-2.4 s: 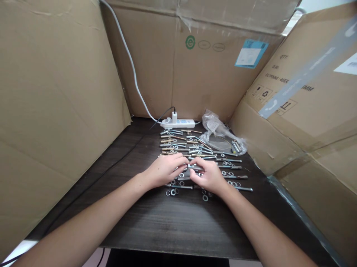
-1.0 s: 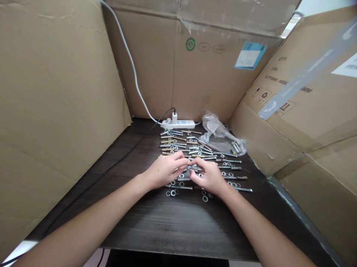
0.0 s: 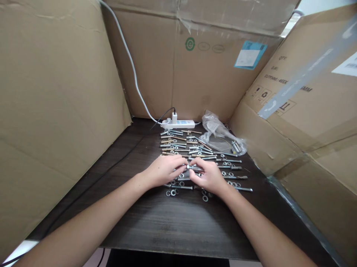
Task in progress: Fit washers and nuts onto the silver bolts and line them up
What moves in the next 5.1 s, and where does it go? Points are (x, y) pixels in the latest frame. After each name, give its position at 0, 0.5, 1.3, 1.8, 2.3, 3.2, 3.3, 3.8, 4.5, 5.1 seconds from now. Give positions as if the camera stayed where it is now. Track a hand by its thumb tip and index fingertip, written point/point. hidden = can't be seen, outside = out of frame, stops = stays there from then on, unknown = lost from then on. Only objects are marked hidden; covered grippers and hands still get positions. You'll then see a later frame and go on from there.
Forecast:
silver bolt: (195, 168) (196, 168) (194, 169) (194, 165) (191, 169) (192, 170) (192, 170) (190, 168) (192, 170) (196, 176)
silver hex nut: (188, 167) (188, 167) (186, 167) (175, 161) hidden hidden hidden hidden hidden hidden
left hand: (185, 168)/(186, 169) (184, 167)/(188, 168) (186, 171)/(183, 172) (179, 156)/(180, 160) (186, 161)/(184, 170) (185, 164)/(184, 170) (184, 163)/(185, 168) (186, 163)/(188, 169) (194, 171)/(192, 174) (163, 174)/(163, 177)
right hand: (191, 172)/(190, 169) (191, 171)/(189, 168) (189, 172)/(188, 169) (189, 168)/(187, 162) (186, 170)/(181, 162) (188, 171)/(184, 166) (188, 171)/(183, 164) (185, 173)/(183, 163) (187, 177)/(183, 161) (188, 175)/(188, 175)

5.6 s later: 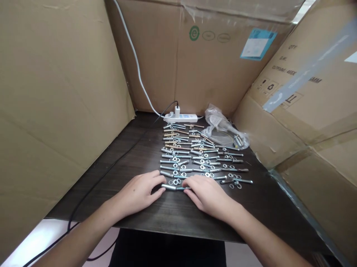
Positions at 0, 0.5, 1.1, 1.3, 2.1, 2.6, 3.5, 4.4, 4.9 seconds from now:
silver bolt: hidden hidden hidden hidden hidden hidden (237, 138) (191, 155) (193, 157)
left hand: (164, 188)/(167, 188) (164, 182)/(168, 180) (174, 208)/(177, 214) (175, 202)/(179, 206) (166, 202)/(178, 197) (186, 214)/(189, 220) (166, 147)/(166, 154) (182, 155)/(186, 150) (185, 158)/(189, 155)
right hand: (187, 191)/(185, 190) (183, 187)/(184, 186) (192, 186)/(191, 187) (193, 182)/(193, 184) (194, 182)/(194, 185) (198, 177)/(198, 181) (236, 142)/(237, 143) (192, 158)/(191, 156) (188, 159)/(187, 155)

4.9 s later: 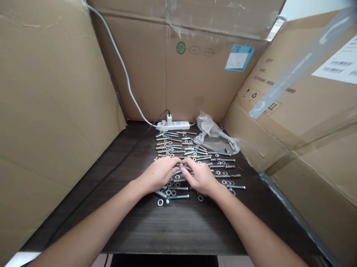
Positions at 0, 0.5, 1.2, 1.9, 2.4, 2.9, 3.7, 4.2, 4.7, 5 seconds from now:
left hand: (178, 169)/(182, 166) (179, 167)/(174, 178) (179, 168)/(174, 177) (179, 168)/(178, 174) (179, 173)/(182, 169) (179, 168)/(174, 177) (178, 166)/(177, 176) (177, 168)/(183, 168) (178, 168)/(176, 176) (179, 173)/(181, 170)

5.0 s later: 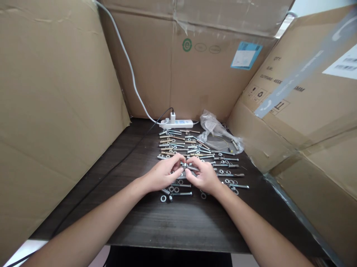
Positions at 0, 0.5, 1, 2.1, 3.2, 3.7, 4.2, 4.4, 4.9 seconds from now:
left hand: (183, 170)/(184, 167) (181, 165)/(185, 166) (182, 165)/(181, 164) (181, 168)/(183, 169) (181, 168)/(185, 167) (180, 169)/(184, 168) (183, 169)/(178, 176) (182, 169)/(182, 171) (182, 169)/(179, 175)

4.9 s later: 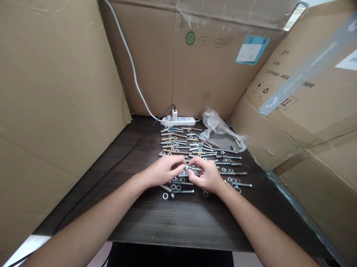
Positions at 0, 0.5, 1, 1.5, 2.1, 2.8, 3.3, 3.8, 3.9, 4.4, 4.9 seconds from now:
silver hex nut: (187, 167) (187, 167) (187, 166) (186, 166) (187, 166) (187, 166) (186, 166) (186, 165) (185, 163) (181, 162) hidden
left hand: (185, 167)/(181, 173) (184, 167)/(188, 167) (185, 166)/(181, 174) (184, 167)/(185, 171) (184, 166)/(189, 168) (184, 166)/(189, 168) (184, 166)/(185, 170) (187, 167)/(180, 173) (187, 165)/(180, 172) (183, 161)/(182, 166) (184, 161)/(181, 169)

